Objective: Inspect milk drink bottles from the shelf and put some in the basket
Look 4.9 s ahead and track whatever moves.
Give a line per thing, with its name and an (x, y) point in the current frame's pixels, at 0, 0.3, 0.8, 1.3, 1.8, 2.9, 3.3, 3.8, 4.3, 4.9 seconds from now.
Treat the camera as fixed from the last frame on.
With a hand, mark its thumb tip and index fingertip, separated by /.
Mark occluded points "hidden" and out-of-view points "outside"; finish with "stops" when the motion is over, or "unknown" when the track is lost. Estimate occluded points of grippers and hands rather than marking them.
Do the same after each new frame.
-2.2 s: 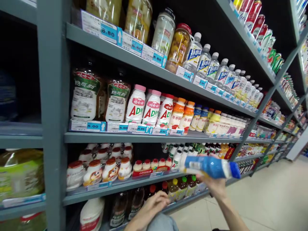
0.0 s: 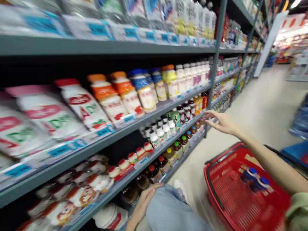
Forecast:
blue-capped milk drink bottle: (259, 185) (259, 185) (260, 181) (249, 186) (216, 162) (116, 212) (117, 208) (121, 204) (135, 189) (140, 179)
left hand: (154, 188)/(161, 186) (157, 184)/(162, 184) (158, 182)/(162, 185) (159, 182)/(164, 182) (159, 193)/(162, 186) outside/(129, 210) (101, 228)/(126, 203) (105, 224)/(129, 201) (131, 214)/(143, 195) (148, 203)/(141, 189)
right hand: (206, 122)/(203, 114) (260, 166)/(262, 163) (261, 181)/(261, 176) (249, 185)/(251, 184) (215, 157)/(216, 154) (107, 177)/(97, 198) (108, 175)/(98, 194) (110, 175)/(103, 192) (126, 163)/(122, 175) (139, 153)/(133, 162)

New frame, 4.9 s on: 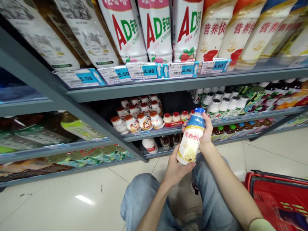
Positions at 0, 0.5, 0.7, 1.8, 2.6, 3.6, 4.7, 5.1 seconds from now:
blue-capped milk drink bottle: (192, 137) (195, 135) (193, 134) (185, 135) (187, 139) (187, 140) stops
left hand: (196, 162)/(187, 145) (195, 158)/(182, 141) (192, 157)/(180, 142) (190, 160)/(180, 143) (189, 168)/(179, 138) (172, 163)/(177, 146) (166, 149)/(183, 149) (174, 153)/(187, 150)
right hand: (202, 112)/(191, 118) (209, 112)/(198, 117) (206, 112)/(196, 117) (195, 114)/(186, 116) (195, 116)/(187, 117) (200, 117)/(191, 116) (197, 117)/(193, 120) (194, 118)/(190, 120)

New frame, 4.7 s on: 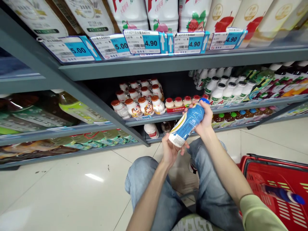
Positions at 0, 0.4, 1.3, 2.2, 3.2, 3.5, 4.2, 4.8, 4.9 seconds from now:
left hand: (168, 131)/(185, 133) (176, 135)/(188, 134) (179, 133)/(187, 133) (180, 133)/(187, 132) (181, 132)/(186, 133) (180, 132)/(183, 134) (186, 136)/(180, 136) (185, 138)/(179, 135) (185, 138)/(180, 135)
right hand: (201, 101)/(196, 104) (197, 102)/(193, 105) (193, 104)/(189, 107) (194, 103)/(191, 106) (193, 103)/(190, 105) (191, 103)/(191, 107) (188, 105)/(191, 107) (191, 106)/(192, 107) (191, 106)/(193, 107)

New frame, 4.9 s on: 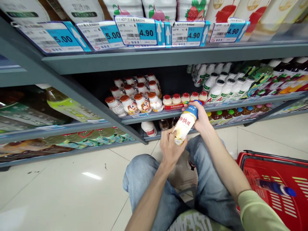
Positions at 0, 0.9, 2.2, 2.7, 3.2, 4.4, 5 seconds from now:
blue-capped milk drink bottle: (186, 123) (188, 125) (183, 130) (180, 131) stops
left hand: (183, 136)/(178, 133) (178, 132)/(179, 136) (182, 133)/(181, 128) (178, 132)/(182, 131) (173, 131)/(187, 132) (175, 128)/(184, 131) (172, 128)/(190, 135)
right hand: (189, 103)/(191, 104) (192, 98)/(189, 102) (177, 105)/(178, 110) (173, 105)/(174, 110) (175, 104)/(174, 108) (172, 106)/(175, 109) (174, 105)/(176, 109)

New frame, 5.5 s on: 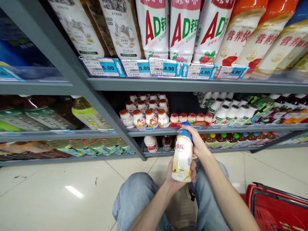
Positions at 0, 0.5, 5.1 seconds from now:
blue-capped milk drink bottle: (183, 153) (184, 152) (296, 44)
left hand: (181, 154)/(195, 158) (179, 146)/(191, 155) unknown

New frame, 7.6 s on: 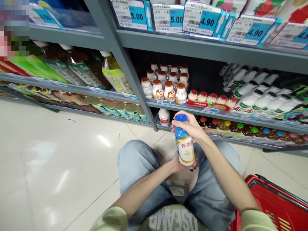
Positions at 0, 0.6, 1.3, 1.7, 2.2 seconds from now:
blue-capped milk drink bottle: (184, 141) (189, 148) (189, 147) (196, 138) (191, 142)
left hand: (185, 148)/(195, 156) (183, 151)/(191, 157) (185, 152)/(192, 155) (183, 142)/(191, 146) (186, 149)/(196, 157)
right hand: (171, 123)/(175, 119) (186, 127)/(191, 127) (183, 127)/(188, 126) (201, 118)/(205, 118) (187, 125)/(190, 121)

